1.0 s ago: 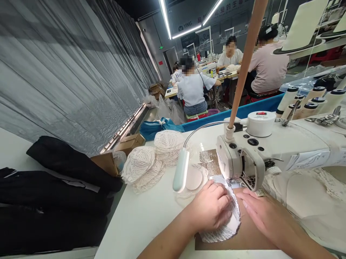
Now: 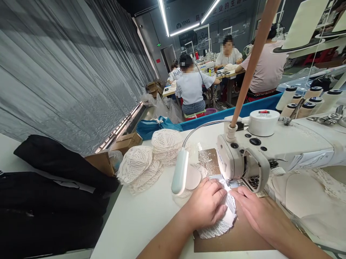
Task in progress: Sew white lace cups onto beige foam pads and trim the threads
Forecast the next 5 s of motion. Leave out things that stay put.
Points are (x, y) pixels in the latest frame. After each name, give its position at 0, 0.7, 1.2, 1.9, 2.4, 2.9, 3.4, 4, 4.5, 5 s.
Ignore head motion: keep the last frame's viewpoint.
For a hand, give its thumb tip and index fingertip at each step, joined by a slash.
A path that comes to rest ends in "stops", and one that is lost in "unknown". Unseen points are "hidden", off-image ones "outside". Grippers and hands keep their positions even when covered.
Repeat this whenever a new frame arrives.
white lace cup with beige foam pad: (223, 213) (222, 207) (221, 206) (222, 205) (221, 202) (218, 195) (214, 189) (215, 186) stops
left hand: (227, 208)/(229, 193) (232, 213)/(234, 196) (229, 208)/(231, 190) (229, 209)/(232, 195) (226, 202)/(231, 192) (226, 195)/(227, 186) (228, 207)/(228, 193) (226, 203)/(230, 193) (230, 206)/(229, 187) (230, 209)/(227, 194)
right hand: (248, 200)/(230, 193) (246, 201)/(231, 193) (249, 202)/(234, 197) (248, 202)/(233, 198) (249, 203)/(232, 196) (247, 203)/(230, 192) (249, 200)/(232, 189) (250, 200)/(232, 191) (251, 202)/(232, 192) (248, 210)/(236, 211)

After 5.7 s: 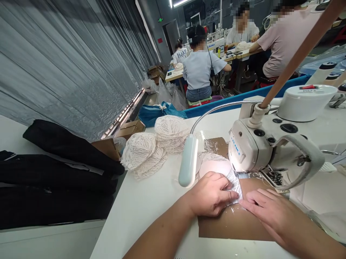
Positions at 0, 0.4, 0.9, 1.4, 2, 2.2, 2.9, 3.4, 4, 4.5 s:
white lace cup with beige foam pad: (220, 176) (220, 175) (219, 175) (219, 175) (219, 171) (217, 169) (214, 164) (231, 195) (227, 189) (220, 178)
left hand: (231, 201)/(239, 198) (232, 203)/(240, 198) (232, 204)/(241, 200) (232, 197)/(240, 187) (230, 193)/(238, 181) (230, 192)/(238, 183) (226, 183)/(233, 174) (237, 199)/(237, 192) (235, 197)/(239, 182) (229, 193)/(237, 181)
right hand: (264, 214)/(242, 209) (262, 214)/(240, 208) (260, 207)/(242, 204) (260, 210)/(242, 210) (260, 204)/(240, 199) (260, 196)/(239, 189) (258, 193)/(239, 182) (260, 200)/(245, 194) (259, 204)/(247, 204) (254, 202)/(240, 195)

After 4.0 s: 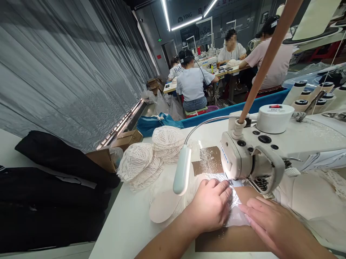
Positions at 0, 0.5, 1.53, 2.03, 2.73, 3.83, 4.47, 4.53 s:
white lace cup with beige foam pad: (223, 198) (215, 187) (214, 213) (217, 234) outside outside outside outside
small black thread snips: hidden hidden hidden hidden (249, 222) (234, 221) (244, 219) (243, 223)
left hand: (230, 207)/(233, 191) (225, 202)/(232, 190) (223, 218)/(229, 216) (212, 209)/(208, 184) (224, 230)/(223, 223) (224, 246)/(227, 231) (215, 249)/(205, 252) (213, 239)/(208, 243)
right hand: (252, 212)/(242, 213) (249, 211)/(235, 204) unknown

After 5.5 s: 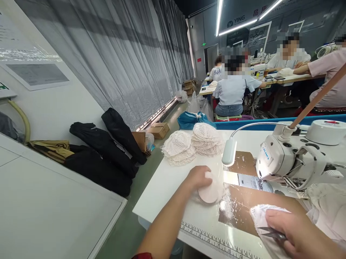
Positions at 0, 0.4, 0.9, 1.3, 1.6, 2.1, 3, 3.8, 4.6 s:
white lace cup with beige foam pad: (270, 227) (285, 247) stops
white lace cup with beige foam pad: (210, 187) (226, 209) (235, 223) (234, 221) (235, 223) (236, 223) (233, 218) (234, 213) (242, 224)
small black thread snips: (272, 233) (253, 199) (258, 200) (255, 202) (257, 206) (256, 205) (254, 194) hidden (256, 205)
left hand: (211, 181)/(212, 173) (229, 189)/(227, 189) (251, 209)/(246, 207) (249, 206)/(248, 207) (250, 207)/(246, 209) (250, 208)/(248, 209) (234, 204)/(236, 196) (246, 199)/(244, 200) (250, 206)/(247, 206)
right hand: (284, 240)/(279, 241) (246, 205)/(239, 189) (249, 198)/(245, 205) (253, 202)/(245, 199) (250, 203)/(246, 207) (249, 202)/(244, 206) (249, 194)/(246, 203) unknown

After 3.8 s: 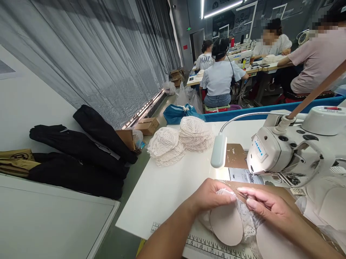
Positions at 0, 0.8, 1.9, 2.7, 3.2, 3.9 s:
white lace cup with beige foam pad: (227, 219) (236, 231) (236, 229) (251, 206) (241, 194) (238, 183)
small black thread snips: hidden (249, 204) (249, 204) (263, 202) (259, 200) (260, 201)
left hand: (239, 201)/(237, 201) (244, 208)/(240, 206) (245, 206)/(243, 205) (255, 203)/(251, 191) (246, 193)/(250, 177) (251, 193)/(254, 185)

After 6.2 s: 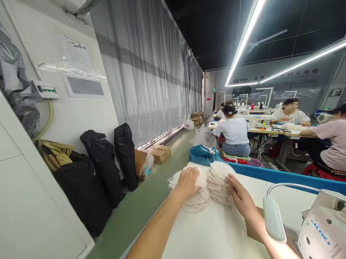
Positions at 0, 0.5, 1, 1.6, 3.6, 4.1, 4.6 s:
left hand: (198, 185)/(200, 172) (211, 192)/(208, 176) outside outside unknown
right hand: (231, 185)/(224, 176) outside unknown

